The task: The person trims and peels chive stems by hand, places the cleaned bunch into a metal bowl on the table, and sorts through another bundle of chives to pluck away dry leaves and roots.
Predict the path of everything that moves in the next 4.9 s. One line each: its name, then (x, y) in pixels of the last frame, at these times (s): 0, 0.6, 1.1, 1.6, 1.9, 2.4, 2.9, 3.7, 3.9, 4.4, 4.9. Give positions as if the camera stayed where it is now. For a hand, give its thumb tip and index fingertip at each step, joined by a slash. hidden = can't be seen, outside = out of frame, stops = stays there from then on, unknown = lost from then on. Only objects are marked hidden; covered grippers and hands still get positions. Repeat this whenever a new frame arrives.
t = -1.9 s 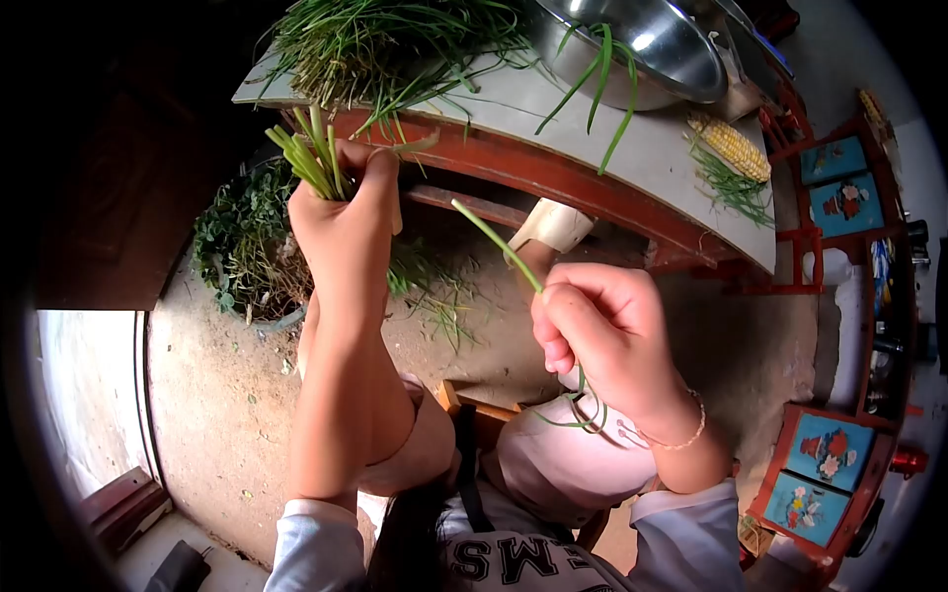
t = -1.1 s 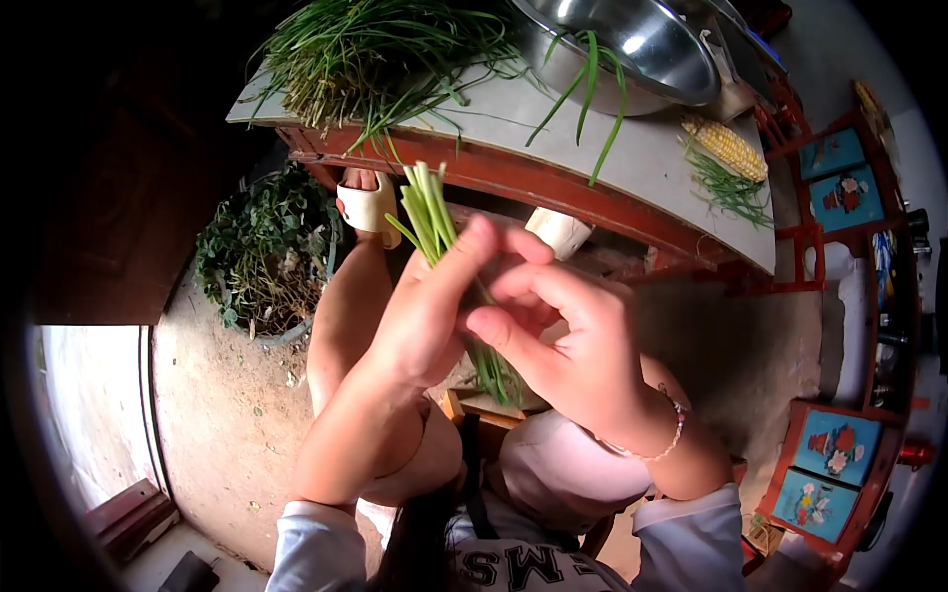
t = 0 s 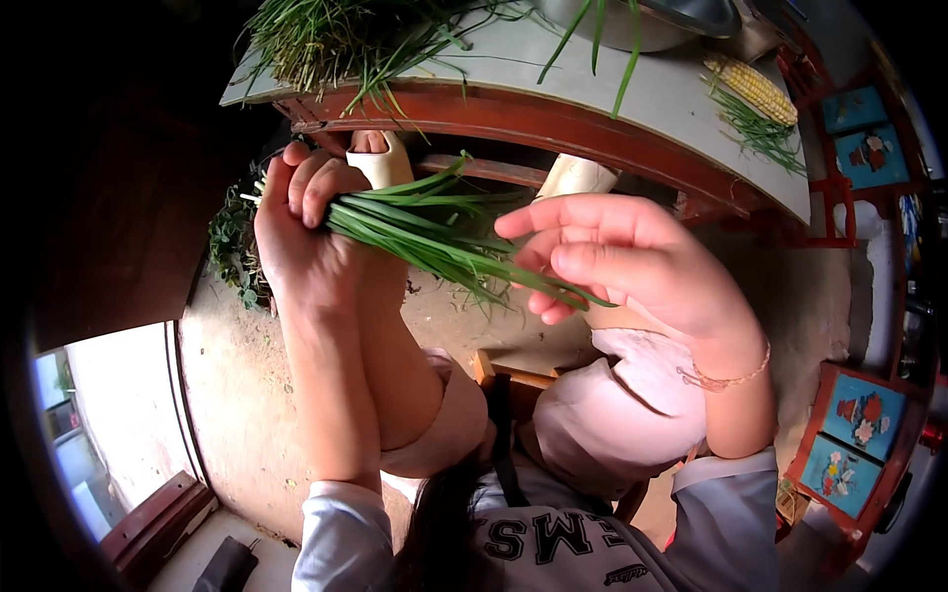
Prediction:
bunch of trimmed chives: (363, 219) (482, 183) (517, 166) (489, 168) (407, 169) (388, 215) (395, 208) (356, 193) (351, 196) (399, 209) (368, 197)
small bunch of untrimmed chives: (755, 130) (755, 130) (758, 125) (812, 89) (809, 146) (568, 193) (610, 200) (678, 207) (661, 183) (583, 221) (611, 211)
left hand: (288, 144)/(283, 162) (528, 150)/(535, 206) (551, 134)/(553, 191) (522, 124)/(527, 181) (437, 114)/(463, 166) (479, 175)/(474, 161) (522, 198)/(491, 175) (444, 151)/(431, 154) (438, 163)/(425, 158) (492, 198)/(487, 194) (452, 157)/(440, 158)
right hand: (557, 256)/(511, 233) (820, 161)/(812, 145) (762, 142)/(763, 127) (817, 95)/(811, 89) (813, 97)/(795, 94) (505, 214)/(503, 198) (551, 205)/(527, 202) (696, 118)/(662, 113) (667, 115)/(619, 116) (505, 233)/(503, 235) (530, 213)/(527, 222)

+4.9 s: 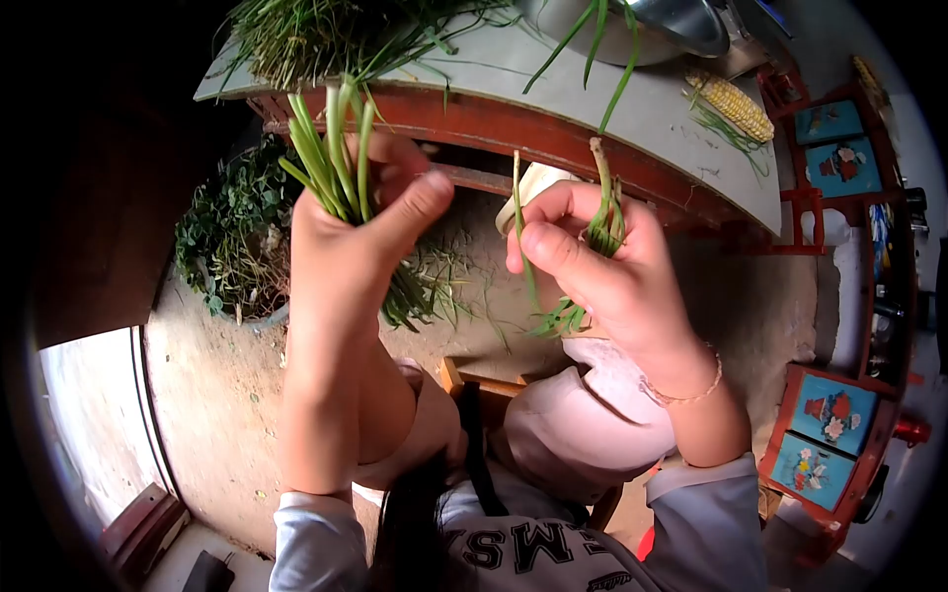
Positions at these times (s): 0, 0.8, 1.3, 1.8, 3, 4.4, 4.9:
bunch of trimmed chives: (353, 210) (430, 251) (415, 241) (465, 263) (366, 270) (417, 266) (339, 275)
small bunch of untrimmed chives: (604, 234) (668, 215) (632, 214) (636, 204) (629, 297) (578, 263) (699, 283)
left hand: (444, 172)/(429, 171) (521, 247)/(514, 245) (502, 231)/(500, 237) (552, 257)/(552, 253) (283, 140)/(282, 177) (311, 156)/(315, 159) (269, 155)/(292, 189)
right hand: (525, 235)/(519, 243) (597, 195)/(604, 203) (547, 211)/(564, 210) (557, 201)/(542, 209) (578, 292)/(579, 291) (573, 166)/(571, 158) (678, 270)/(683, 279)

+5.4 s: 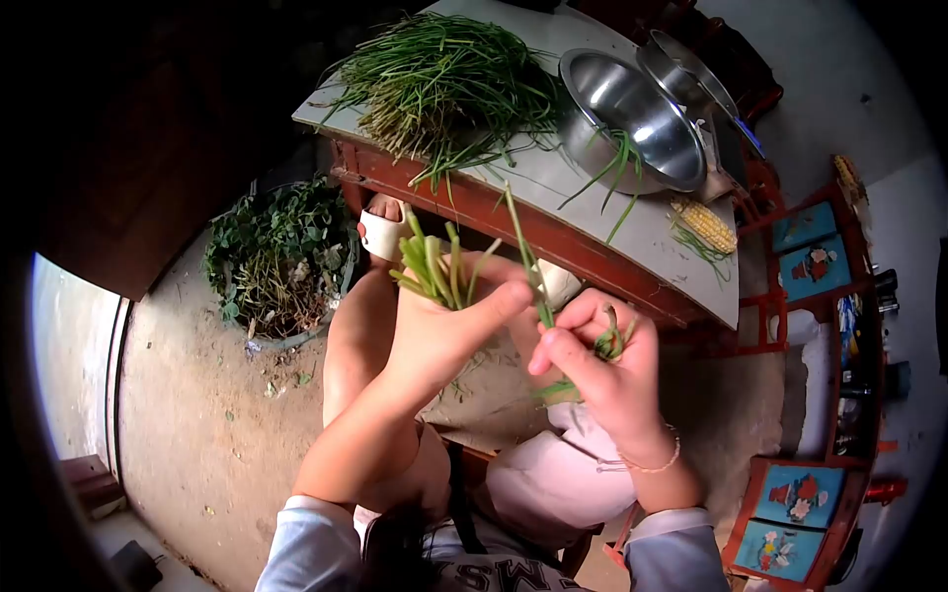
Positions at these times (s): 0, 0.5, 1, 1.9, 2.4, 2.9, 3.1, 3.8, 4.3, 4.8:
bunch of trimmed chives: (444, 289) (490, 310) (506, 303) (499, 304) (497, 304) (496, 299) (497, 284) (542, 306) (499, 320) (478, 320)
small bunch of untrimmed chives: (607, 343) (630, 312) (669, 294) (629, 300) (623, 305) (665, 288) (642, 289) (629, 281) (605, 290) (592, 290)
left hand: (525, 293)/(524, 290) (552, 322)/(546, 319) (574, 316)/(558, 315) (570, 308)/(566, 303) (551, 302)/(551, 314) (547, 293)/(547, 305) (542, 276)/(545, 297) (580, 305)/(578, 348) (483, 225)/(498, 246) (457, 217)/(466, 237)
right hand: (549, 334)/(554, 341) (574, 298)/(574, 291) (644, 266)/(636, 269) (577, 293)/(578, 298) (575, 292)/(576, 297) (647, 253)/(643, 263) (595, 277)/(599, 261) (575, 274)/(576, 281) (603, 284)/(587, 263) (589, 286)/(569, 264)

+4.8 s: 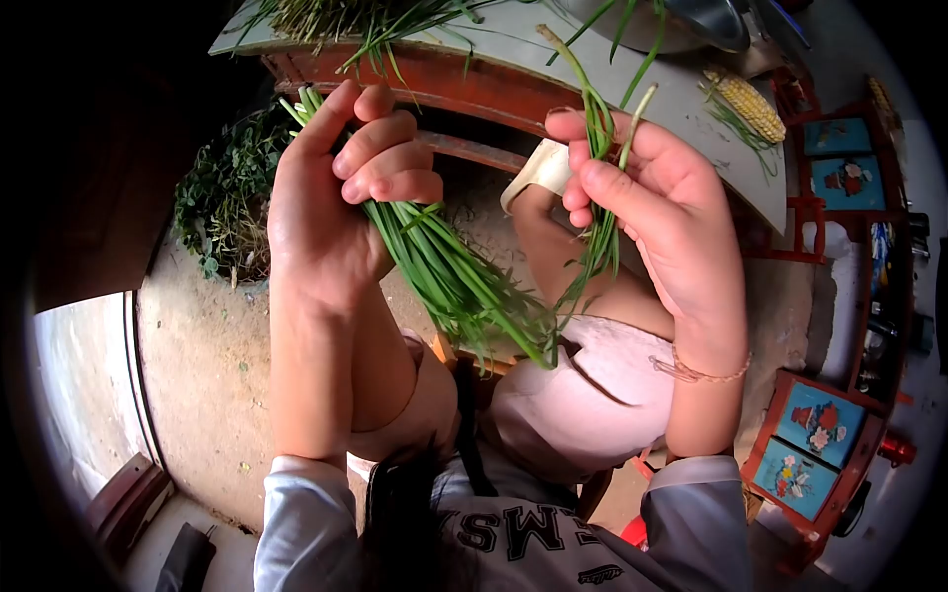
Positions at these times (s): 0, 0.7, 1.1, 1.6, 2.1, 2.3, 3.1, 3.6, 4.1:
bunch of trimmed chives: (407, 237) (407, 225) (398, 178) (393, 180) (326, 192) (276, 177) (332, 183) (268, 186) (333, 164)
small bunch of untrimmed chives: (600, 170) (597, 157) (575, 180) (579, 224) (608, 210) (679, 207) (724, 186) (719, 182) (697, 188)
left hand: (355, 87)/(353, 110) (338, 86)/(345, 112) (519, 143)/(506, 131) (499, 134)/(492, 133) (239, 100)/(261, 92) (246, 93)/(272, 90) (259, 104)/(293, 99) (188, 120)/(213, 109) (381, 102)/(392, 92)
right hand: (592, 163)/(556, 128) (585, 161)/(586, 176) (549, 185)/(543, 186) (581, 158)/(545, 197) (557, 196)/(556, 230) (623, 151)/(635, 189) (742, 110)/(718, 95) (746, 115)/(698, 99) (688, 123)/(642, 121)

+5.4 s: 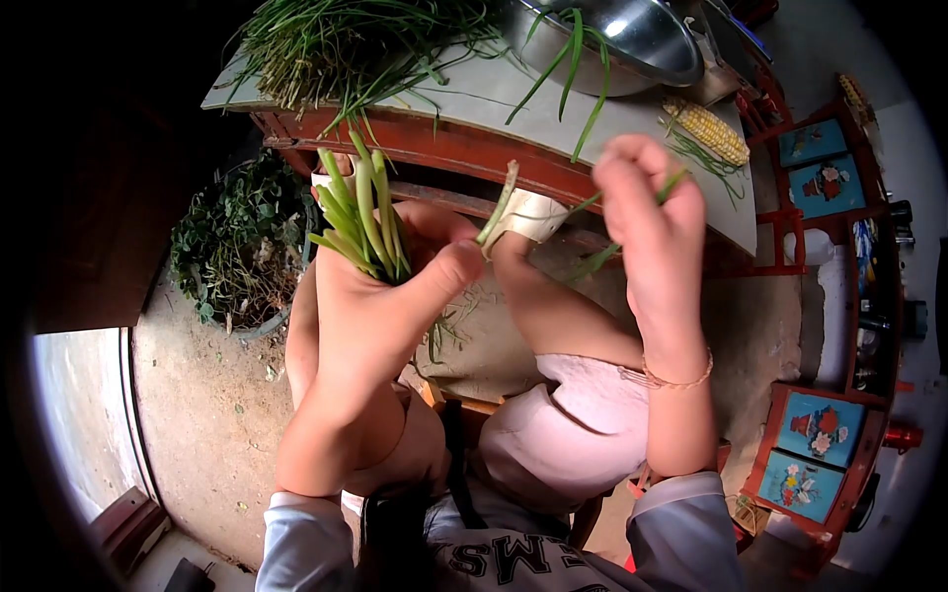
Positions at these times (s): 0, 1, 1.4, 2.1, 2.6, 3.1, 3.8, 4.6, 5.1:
bunch of trimmed chives: (385, 263) (397, 279) (395, 279) (390, 259) (418, 271) (431, 288) (413, 273) (472, 301) (476, 309)
small bunch of untrimmed chives: (637, 222) (579, 253) (568, 251) (600, 210) (596, 236) (598, 214) (595, 233) (611, 272) (616, 284)
left hand: (475, 253)/(463, 240) (484, 258)/(480, 257) (468, 252)/(478, 258) (457, 227)/(481, 250) (498, 251)/(506, 240) (520, 289)/(518, 280) (499, 252)/(502, 261) (535, 307)/(529, 299) (522, 316)/(520, 300)
right hand: (606, 160)/(598, 168) (505, 236)/(512, 245) (502, 233)/(507, 232) (533, 199)/(532, 194) (526, 212)/(521, 214) (548, 222)/(547, 253) (530, 223)/(504, 232) (511, 271)/(508, 246) (520, 268)/(533, 246)

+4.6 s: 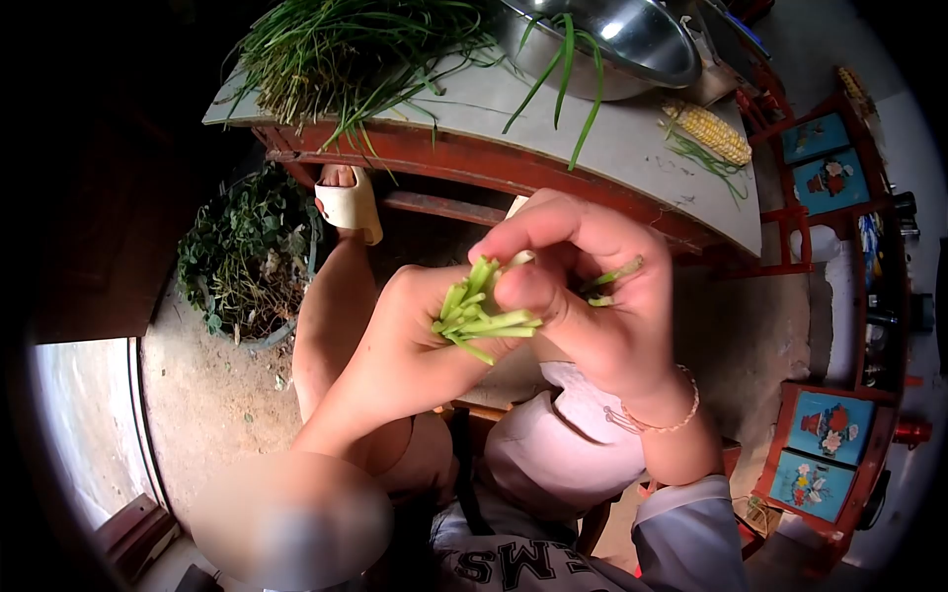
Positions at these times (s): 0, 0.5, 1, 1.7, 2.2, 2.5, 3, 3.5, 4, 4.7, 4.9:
bunch of trimmed chives: (467, 314) (471, 321) (507, 330) (497, 315) (474, 308) (473, 313) (425, 302) (391, 297) (372, 305) (374, 311) (381, 312)
small bunch of untrimmed chives: (600, 284) (605, 296) (591, 262) (594, 228) (624, 239) (591, 279) (586, 262) (564, 262) (593, 261) (511, 333) hidden
left hand: (529, 319)/(524, 311) (517, 328)/(515, 312) (539, 342)/(540, 334) (526, 320)/(530, 315) (537, 310)/(544, 292) (538, 317)/(535, 312) (337, 190)/(390, 208) (317, 189)/(327, 210) (275, 197)/(309, 237) (270, 225)/(359, 304) (267, 230)/(357, 307)
right hand: (498, 287)/(497, 260) (509, 282)/(521, 261) (503, 233)/(507, 226) (578, 159)/(530, 226) (577, 210)/(519, 221) (501, 285)/(489, 262) (526, 255)/(511, 246) (517, 265)/(500, 259) (534, 237)/(526, 224) (438, 340)/(460, 330) (433, 331)/(452, 326)

